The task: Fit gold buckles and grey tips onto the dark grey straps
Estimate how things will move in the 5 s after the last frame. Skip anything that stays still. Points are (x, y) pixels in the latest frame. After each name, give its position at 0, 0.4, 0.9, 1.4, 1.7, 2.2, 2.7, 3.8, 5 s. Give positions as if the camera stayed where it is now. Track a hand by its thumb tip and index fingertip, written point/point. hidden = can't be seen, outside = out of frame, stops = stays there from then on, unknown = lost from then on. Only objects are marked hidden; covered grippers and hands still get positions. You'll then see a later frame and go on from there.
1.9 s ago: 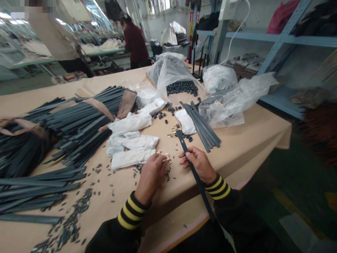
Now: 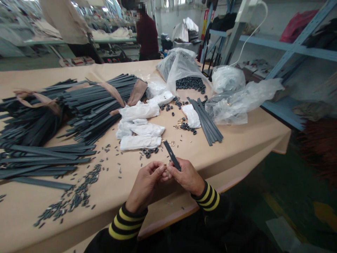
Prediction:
dark grey strap: (174, 159) (168, 166) (170, 175) (164, 172) (163, 174) (161, 173) (162, 173) (171, 192) (160, 167)
gold buckle: (167, 168) (162, 168) (159, 167) (168, 174) (169, 177) (166, 174) (169, 176) (163, 185) (140, 171)
left hand: (167, 167)/(166, 168) (161, 166)/(163, 163) (157, 167)/(161, 163) (168, 172)/(168, 172) (170, 175)/(168, 176) (166, 173)/(169, 176) (168, 175)/(170, 176) (167, 191)/(165, 186) (149, 169)/(149, 175)
right hand: (167, 167)/(169, 172) (173, 168)/(169, 174) (178, 178)/(169, 176) (172, 179)/(171, 180) (169, 178)/(173, 180) (170, 177)/(168, 178) (169, 178)/(173, 174) (167, 188)/(170, 188) (157, 150)/(157, 152)

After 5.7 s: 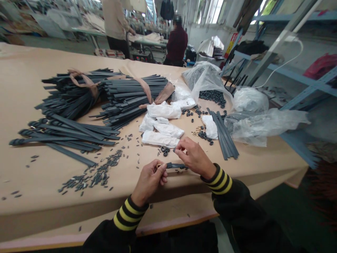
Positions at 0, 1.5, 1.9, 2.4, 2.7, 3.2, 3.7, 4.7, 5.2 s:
dark grey strap: (180, 167) (192, 159) (192, 159) (191, 159) (190, 158) (193, 160) (192, 159) (193, 167) (185, 178)
gold buckle: (159, 166) (167, 174) (165, 172) (164, 173) (165, 172) hidden hidden (165, 172) (168, 174)
small grey loop tip: (175, 150) (179, 171) (176, 171) (172, 171) (174, 171) (176, 170) (175, 173) (176, 173) (179, 176)
left hand: (168, 165)/(166, 172) (174, 175)/(174, 178) (172, 173)/(172, 176) (172, 172)/(171, 177) (173, 172)/(172, 176) (171, 169)/(173, 175) (171, 170)/(175, 177) (175, 174)/(174, 176) (179, 177)/(176, 180)
right hand: (176, 152)/(176, 155) (182, 171)/(181, 175) (178, 170)/(178, 169) (174, 172)/(175, 171) (173, 171)/(174, 170) (178, 172)/(177, 171) (174, 175)/(178, 174) (189, 171)/(189, 165) (184, 183)/(191, 191)

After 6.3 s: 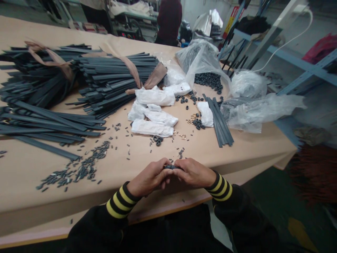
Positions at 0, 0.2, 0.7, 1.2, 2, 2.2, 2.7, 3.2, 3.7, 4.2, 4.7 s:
dark grey strap: (173, 167) (171, 164) (119, 143) (55, 117) (182, 178) (182, 180) (182, 180) (181, 180) (184, 183) (183, 180) (183, 175)
dark grey strap: hidden hidden (217, 119) (217, 127) hidden hidden hidden hidden hidden hidden hidden
right hand: (174, 171)/(178, 177) (169, 170)/(172, 175) (215, 128)/(216, 128) (217, 127)/(219, 129) (173, 171)/(172, 175) (172, 169)/(172, 173) (172, 166)/(171, 170) (166, 163)/(165, 163) (167, 159)/(167, 160) (169, 158)/(166, 159) (175, 163)/(170, 163)

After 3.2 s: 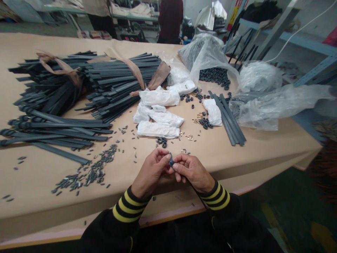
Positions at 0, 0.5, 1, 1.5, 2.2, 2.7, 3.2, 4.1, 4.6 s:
dark grey strap: (190, 182) (193, 185) (192, 182) (192, 177) (188, 175) (196, 179) (179, 155) (177, 162) (178, 160)
small grey loop tip: hidden hidden hidden hidden hidden (165, 140) (166, 141) (178, 162) (182, 161)
left hand: (172, 156)/(171, 158) (171, 163)/(173, 164) (171, 152)/(170, 154) (164, 147)/(163, 149) (167, 149)/(165, 149) (167, 146)/(167, 148) (166, 143)/(167, 146) (179, 160)/(179, 158) (181, 159)/(179, 158)
right hand: (173, 166)/(172, 166) (174, 162)/(173, 162) (176, 161)/(173, 162) (183, 165)/(177, 165) (195, 163)/(187, 167) (184, 160)/(185, 165) (184, 160)/(182, 161) (184, 164)/(186, 173) (185, 161)/(188, 170)

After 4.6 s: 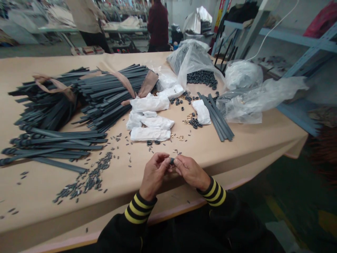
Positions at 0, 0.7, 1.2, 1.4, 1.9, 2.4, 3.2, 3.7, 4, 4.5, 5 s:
dark grey strap: (173, 161) (183, 150) (201, 161) (201, 162) (190, 161) (190, 159) (183, 153) (183, 150) (187, 167) (189, 174) (188, 173)
gold buckle: (181, 138) (181, 138) (177, 137) (175, 137) (178, 156) (177, 155) (177, 154) (172, 156) (174, 156) (175, 165) (182, 169)
left hand: (171, 160)/(170, 159) (173, 145)/(173, 147) (181, 140)/(184, 142) (177, 139)/(178, 141) (181, 152)/(181, 153) (178, 152)/(177, 161) (178, 157)/(176, 162) (175, 156)/(175, 158) (175, 156)/(178, 151) (176, 162)/(180, 161) (183, 166)/(181, 169)
right hand: (174, 160)/(178, 169) (187, 153)/(188, 159) (194, 144)/(195, 145) (190, 146)/(190, 150) (180, 153)/(178, 157) (181, 154)/(182, 159) (179, 157)/(181, 162) (187, 156)/(183, 153) (188, 167)/(180, 162) (194, 175)/(186, 173) (189, 176)/(188, 176)

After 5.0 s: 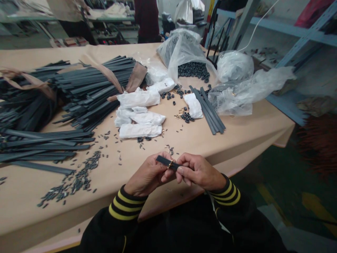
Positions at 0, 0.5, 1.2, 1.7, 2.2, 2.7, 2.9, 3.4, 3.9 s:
dark grey strap: (177, 167) (175, 167) (162, 164) (162, 162) (164, 163) stops
gold buckle: (171, 164) (166, 164) (168, 168) (169, 166) (170, 167) (173, 174) (172, 169) stops
left hand: (171, 161)/(170, 164) (167, 160)/(165, 162) (172, 166)/(170, 168) (168, 164)/(171, 167) (165, 164)/(169, 162) (171, 168)/(174, 170) (171, 168)/(172, 171) (171, 168)/(172, 170) (170, 167)/(172, 167)
right hand: (178, 171)/(177, 171) (176, 169)/(169, 170) (171, 168)/(167, 168) (173, 166)/(170, 168) (172, 167)/(173, 169) (168, 170)/(174, 163) (169, 173)/(174, 167) (171, 172)/(171, 166) (172, 170)/(173, 169)

